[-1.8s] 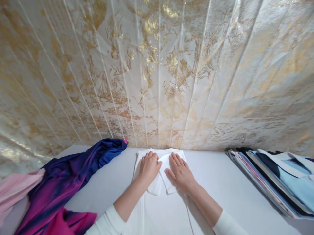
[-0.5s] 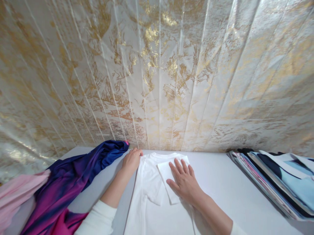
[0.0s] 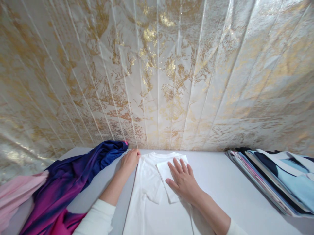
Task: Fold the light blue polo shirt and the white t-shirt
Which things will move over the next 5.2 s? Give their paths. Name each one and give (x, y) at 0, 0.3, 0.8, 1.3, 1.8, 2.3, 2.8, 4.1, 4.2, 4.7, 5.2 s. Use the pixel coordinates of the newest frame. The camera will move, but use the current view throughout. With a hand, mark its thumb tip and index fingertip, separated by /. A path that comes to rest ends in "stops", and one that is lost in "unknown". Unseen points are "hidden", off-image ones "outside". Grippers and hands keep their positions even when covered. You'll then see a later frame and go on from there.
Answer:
white t-shirt: (160, 202) (160, 202) (161, 200) (163, 202) (164, 202) (163, 199) (165, 202) (161, 197) (162, 196) (160, 200) (160, 202)
left hand: (137, 156)/(139, 157) (152, 157)/(156, 154) (188, 189)/(188, 173) (172, 172)/(169, 161) (160, 164)/(160, 160) (167, 176)/(170, 174) (157, 163)/(157, 165) (178, 200)/(176, 180) (175, 198)/(174, 179) (147, 174)/(147, 161) (135, 159)/(137, 160)
right hand: (167, 179)/(169, 163) (166, 179)/(169, 163) (189, 155)/(181, 156) (185, 154)/(184, 157) (183, 154)/(183, 156) (180, 170)/(173, 163) (186, 200)/(177, 186) (189, 190)/(179, 175) (186, 180)/(175, 170) (163, 178)/(163, 164) (163, 178)/(164, 164)

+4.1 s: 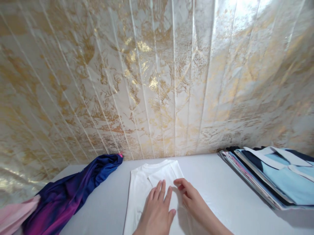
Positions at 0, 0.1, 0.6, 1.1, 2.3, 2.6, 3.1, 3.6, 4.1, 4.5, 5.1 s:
white t-shirt: (158, 208) (158, 207) (157, 211) (158, 213) (162, 212) (162, 212) (163, 213) (164, 214) (163, 213) stops
left hand: (174, 208)/(172, 187) (172, 207)/(170, 187) (143, 185)/(143, 171) (131, 171)/(133, 171) (133, 215)/(141, 214) (137, 208)/(144, 212) (131, 208)/(141, 190) (133, 211)/(142, 192) (140, 211)/(147, 207) (145, 199)/(153, 200) (147, 171)/(150, 170)
right hand: (185, 196)/(174, 182) (181, 187)/(170, 177) (160, 187)/(159, 172) (159, 187)/(159, 172) (155, 205)/(145, 203) (157, 198)/(145, 197) (155, 215)/(151, 211) (160, 210)/(152, 209) (165, 190)/(157, 190) (166, 177)/(157, 171) (162, 170)/(162, 172)

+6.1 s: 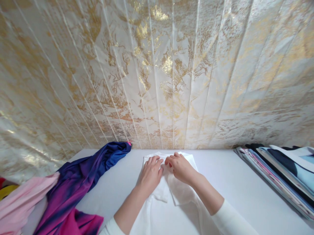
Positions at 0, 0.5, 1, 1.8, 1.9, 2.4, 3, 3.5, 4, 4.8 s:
white t-shirt: (169, 202) (169, 202) (172, 202) (171, 204) (171, 204) (172, 210) (173, 234) (173, 234) (173, 234) (176, 231)
left hand: (161, 168)/(165, 161) (162, 178)/(167, 178) (167, 176)/(164, 183) (174, 183)/(174, 168) (174, 182)/(174, 167) (167, 172)/(170, 163) (157, 232)/(154, 201) outside outside unknown
right hand: (175, 166)/(167, 165) (173, 161)/(167, 161) (183, 154)/(177, 154) (178, 164)/(176, 153) (181, 173)/(178, 160) (177, 184)/(181, 169) outside/(188, 206) outside outside outside

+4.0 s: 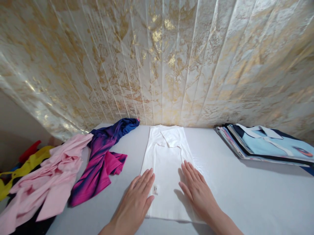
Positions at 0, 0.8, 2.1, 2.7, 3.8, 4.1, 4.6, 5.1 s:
left hand: (152, 194)/(158, 176) (193, 230)/(193, 221) (195, 192)/(202, 187) (196, 192)/(204, 188) (151, 192)/(156, 175) (142, 201)/(151, 182) (140, 224)/(143, 218) (141, 216)/(142, 219)
right hand: (180, 182)/(180, 165) (187, 181)/(184, 167) (179, 139)/(176, 134) (176, 135)/(175, 130) (148, 137)/(151, 130) (157, 161)/(153, 148) (157, 231)/(160, 227) (149, 219)/(158, 221)

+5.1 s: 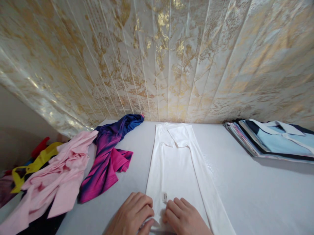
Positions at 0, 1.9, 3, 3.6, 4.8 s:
white t-shirt: (177, 168) (176, 169) hidden (176, 169) (175, 160)
left hand: (150, 216)/(152, 220) (137, 202)/(149, 187) (164, 139)/(164, 132) (163, 139)/(163, 133) (165, 134)/(164, 128)
right hand: (159, 220)/(168, 222) (156, 219)/(163, 229) unknown

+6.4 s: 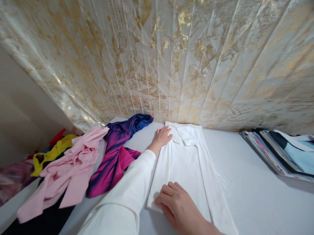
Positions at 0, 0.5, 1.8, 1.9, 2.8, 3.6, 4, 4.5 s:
white t-shirt: (184, 167) (186, 165) (177, 165) (177, 165) (177, 165) (178, 156) (179, 163) (180, 163)
left hand: (173, 136)/(172, 130) (175, 174)/(176, 158) unknown
right hand: (163, 202)/(157, 207) (202, 176)/(192, 173) unknown

